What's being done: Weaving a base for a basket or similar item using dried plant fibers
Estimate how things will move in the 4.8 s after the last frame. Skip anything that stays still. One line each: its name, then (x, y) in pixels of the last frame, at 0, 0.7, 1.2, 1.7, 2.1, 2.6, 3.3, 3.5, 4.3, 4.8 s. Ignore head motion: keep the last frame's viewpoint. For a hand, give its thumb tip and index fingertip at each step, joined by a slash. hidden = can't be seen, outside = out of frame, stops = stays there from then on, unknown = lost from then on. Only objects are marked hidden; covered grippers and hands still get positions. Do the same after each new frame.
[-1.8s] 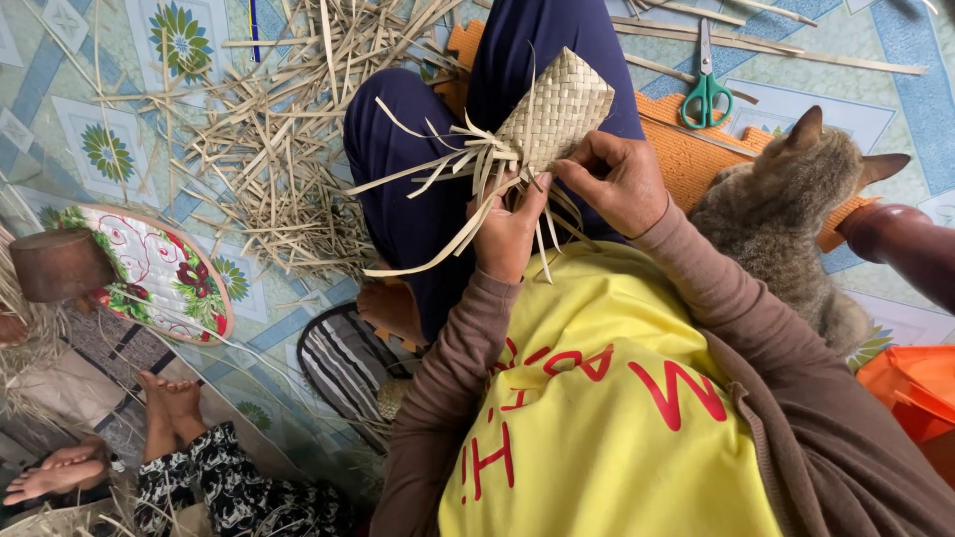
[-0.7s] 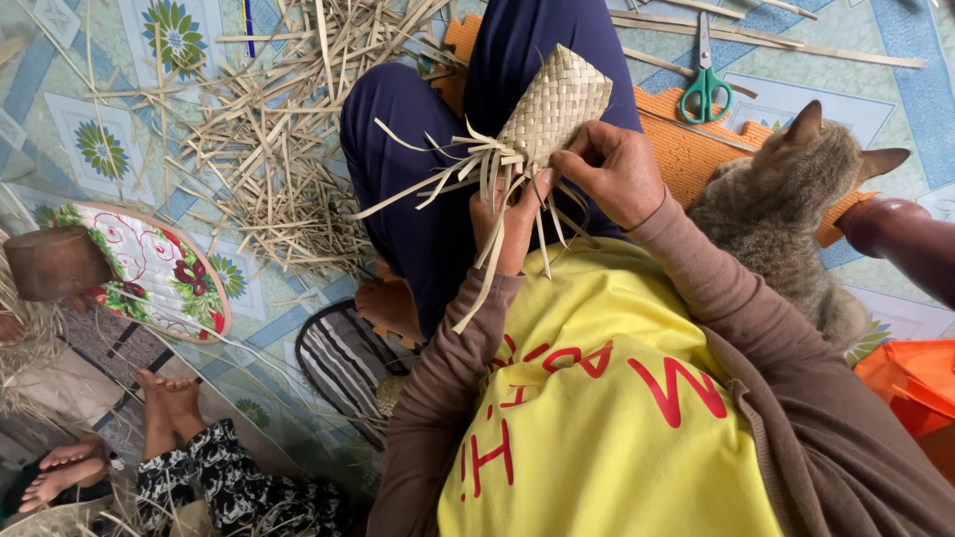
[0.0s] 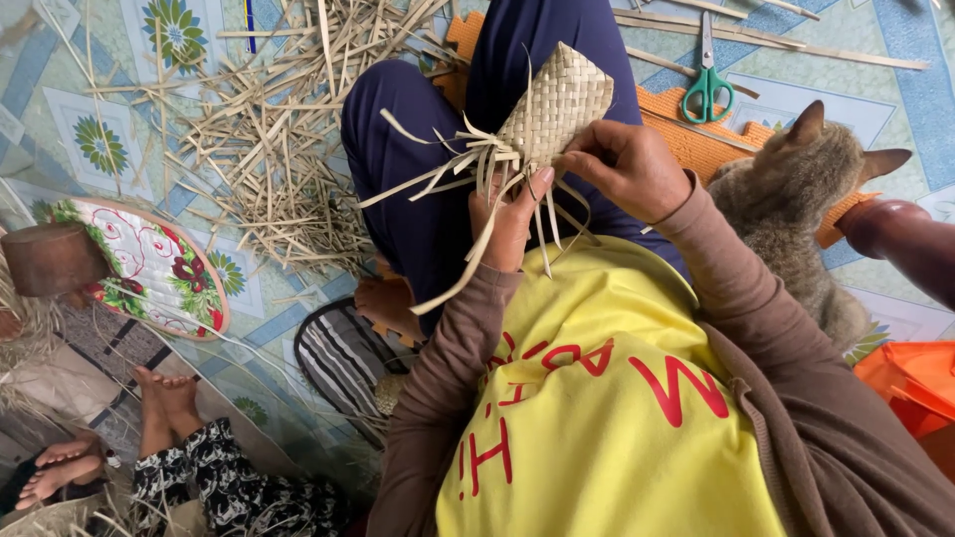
woven fiber pouch with loose ends: (549, 113) (548, 115) (545, 117) (553, 117) (558, 116) (543, 146) (540, 118) (546, 123) (554, 112) (559, 114)
left hand: (562, 170)/(542, 160) (552, 165)/(539, 159) (544, 184)/(537, 152) (556, 177)/(540, 153) (560, 180)/(545, 155) (566, 185)/(544, 157) (553, 176)/(540, 166) (552, 181)/(537, 159) (539, 165)/(521, 142) (540, 156)/(524, 140)
right hand: (567, 161)/(570, 160) (559, 161)/(568, 151) (547, 155)/(548, 146) (561, 144)/(562, 144) (562, 158)/(563, 152) (524, 152)/(525, 145) (539, 154)/(535, 150) (519, 169)/(518, 166) (589, 183)/(590, 180) (562, 168)/(567, 156)

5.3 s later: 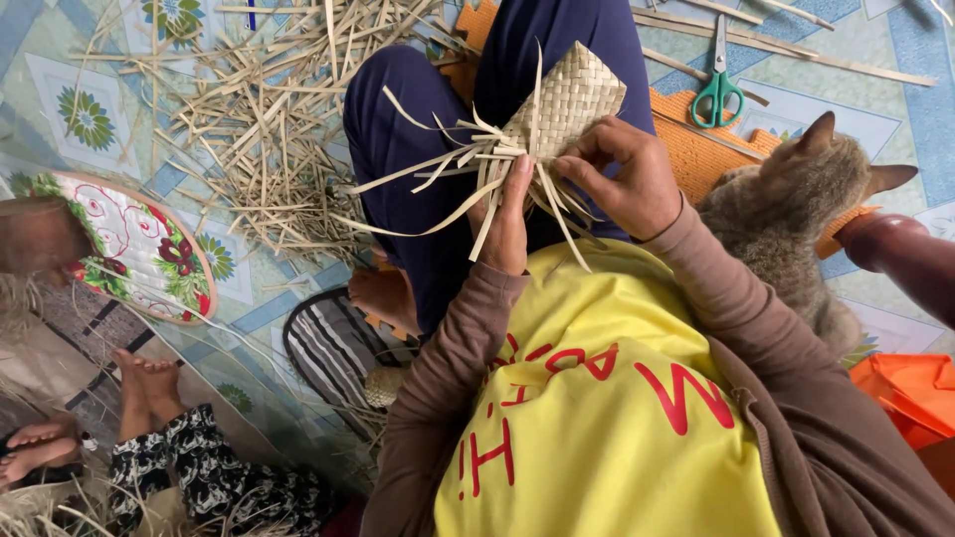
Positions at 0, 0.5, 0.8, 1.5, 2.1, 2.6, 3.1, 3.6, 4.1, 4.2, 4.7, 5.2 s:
woven fiber pouch with loose ends: (560, 110) (564, 110) (563, 111) (566, 113) (565, 112) (567, 112) (565, 113) (570, 133) (550, 160) (549, 164) stops
left hand: (535, 158)/(513, 149) (537, 159)/(531, 158) (537, 163)/(535, 161) (540, 165)/(540, 160) (542, 167)/(536, 158) (542, 165)/(533, 159) (541, 164)/(531, 163) (542, 155)/(543, 145) (554, 173)/(560, 156) (555, 177)/(557, 160) (553, 182)/(560, 174) (556, 183)/(555, 164)
right hand: (557, 163)/(571, 165) (554, 164)/(574, 166) (557, 166)/(576, 168) (558, 164)/(578, 166) (553, 162)/(574, 164) (568, 166)/(577, 164) (556, 167)/(569, 165) (575, 152)/(575, 148) (547, 173)/(540, 163) (535, 176)/(531, 167) (542, 149)/(547, 148) (552, 162)/(551, 161)

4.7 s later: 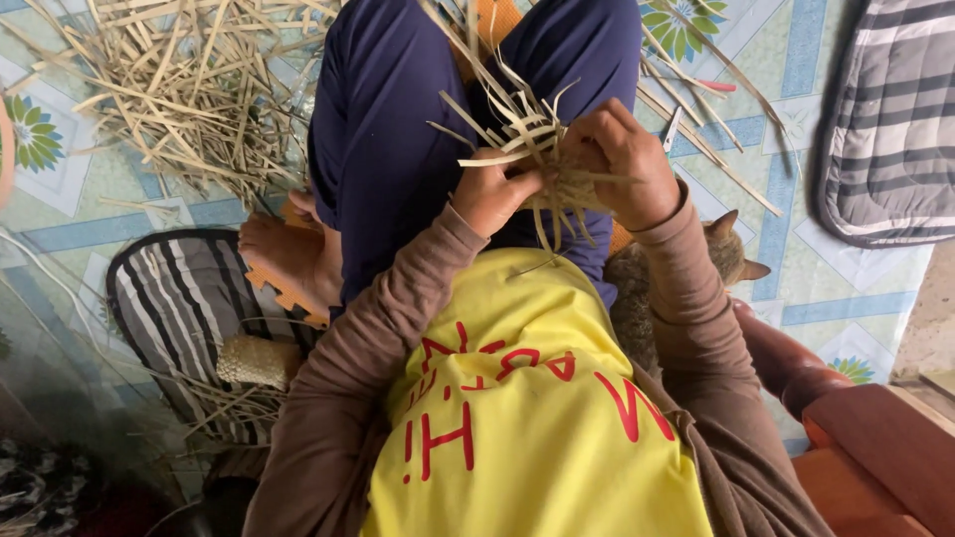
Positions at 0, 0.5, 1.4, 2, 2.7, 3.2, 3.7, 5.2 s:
woven fiber pouch with loose ends: (561, 164) (559, 164) (552, 176) (570, 184) (577, 181) (625, 148) (636, 148) (551, 104)
left hand: (549, 177)/(556, 172) (552, 178)/(553, 161) (528, 165)/(527, 172) (554, 186)/(551, 164) (563, 204)/(548, 179) (562, 196)/(545, 175) (575, 174)/(558, 158) (502, 152)/(487, 120)
right hand: (568, 140)/(571, 142) (566, 157)/(567, 156) (532, 110)/(538, 105) (538, 104)/(535, 106) (510, 97)/(509, 91) (511, 68)/(520, 69) (504, 62)/(506, 60) (625, 155)/(626, 153)

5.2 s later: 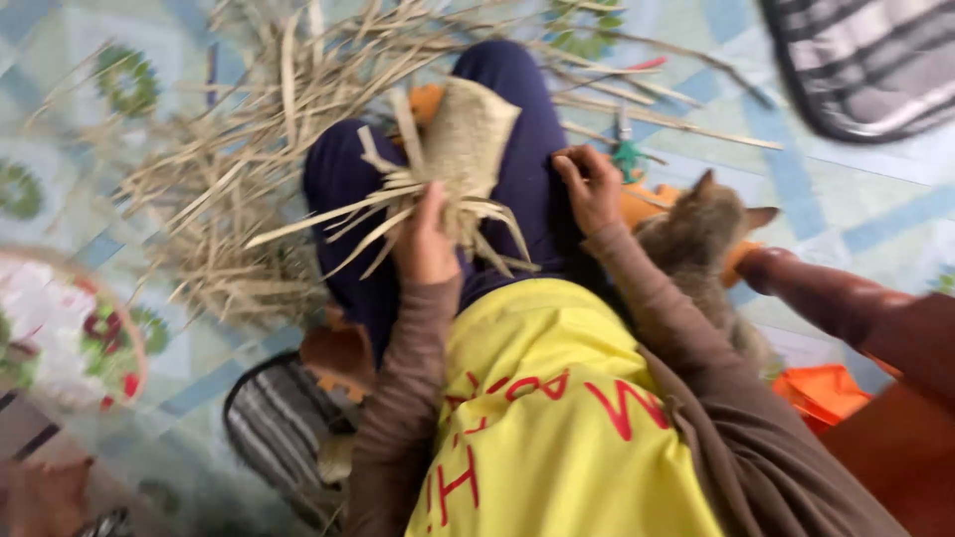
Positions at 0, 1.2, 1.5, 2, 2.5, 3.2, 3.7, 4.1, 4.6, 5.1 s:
woven fiber pouch with loose ends: (463, 149) (411, 81) (420, 79) (410, 85) (416, 80) (414, 83) (411, 81) (407, 79) (420, 75) (477, 86)
green-handled scissors: (624, 149) (508, 190) (460, 216) (452, 194) (449, 208) (433, 216) (411, 223) (412, 227) (409, 234) (593, 120)
left hand: (441, 204)/(419, 184) (452, 163)/(427, 152) (453, 171)/(431, 156) (441, 168)/(435, 153) (447, 165)/(433, 137) (446, 161)/(436, 141) (435, 163)/(432, 140) (453, 156)/(436, 145) (464, 151)/(440, 142) (475, 155)/(453, 134)
right hand: (554, 157)/(555, 155) (531, 183)/(530, 145) (490, 205)/(489, 156) (487, 191)/(486, 161) (494, 191)/(486, 161) (496, 183)/(491, 168) (500, 192)/(486, 166) (502, 189)/(486, 165) (506, 188)/(499, 159) (620, 128)/(629, 104)

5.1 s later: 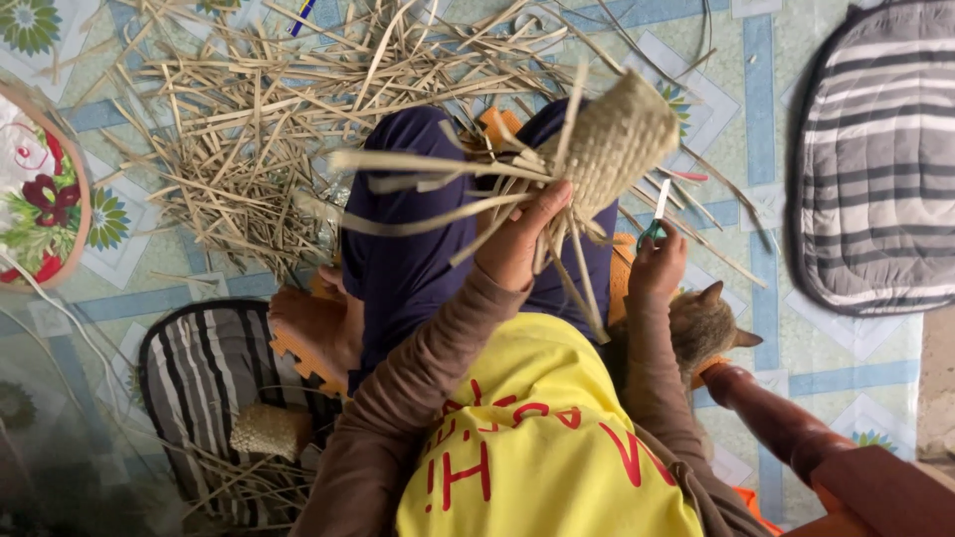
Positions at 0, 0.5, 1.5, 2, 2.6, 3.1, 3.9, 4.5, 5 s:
woven fiber pouch with loose ends: (604, 152) (595, 228) (593, 228) (586, 223) (575, 222) (566, 226) (563, 234) (565, 230) (566, 226)
green-handled scissors: (655, 224) (634, 213) stops
left hand: (571, 204)/(557, 177) (575, 233)/(566, 225) (580, 226)/(574, 223) (568, 228)/(552, 224) (540, 231)/(545, 225) (551, 232)/(548, 226) (554, 238)/(539, 232) (553, 235)/(545, 233) (557, 234)/(550, 239)
right hand: (642, 237)/(659, 223) (669, 230)/(677, 212) (570, 258)/(613, 233) (545, 270)/(544, 257) (549, 252)/(555, 234) (579, 239)/(584, 215) (563, 245)/(568, 234) (562, 247)/(557, 238) (569, 251)/(557, 243)

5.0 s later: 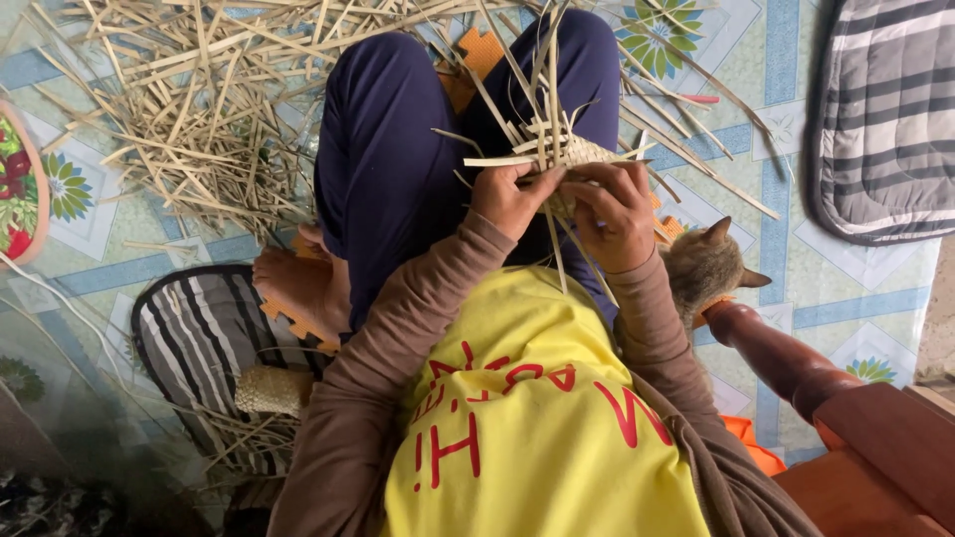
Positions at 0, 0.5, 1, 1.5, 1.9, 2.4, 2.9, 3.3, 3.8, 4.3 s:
woven fiber pouch with loose ends: (570, 161) (560, 170) (573, 186) (567, 194) (598, 192) (609, 219) stops
long dried fiber strip: (716, 84) (716, 84) (716, 84) (776, 120) (767, 105) (767, 76) (799, 97) (890, 320) (770, 207) (745, 179)
left hand: (561, 168)/(554, 174) (545, 182)/(531, 173) (546, 202)/(529, 189) (528, 207)/(510, 194) (525, 199)/(527, 183) (441, 180)/(444, 136) (475, 173)/(472, 142) (736, 246)/(730, 232) (613, 148)/(600, 154) (512, 100)/(503, 97)
right hand: (575, 189)/(560, 181) (560, 195)/(574, 183) (618, 178)/(628, 185) (739, 120)/(747, 112) (735, 93)/(735, 100) (683, 69)/(687, 68) (702, 73)/(713, 70) (726, 232)/(720, 230) (801, 184)/(802, 186) (816, 189)/(818, 180)

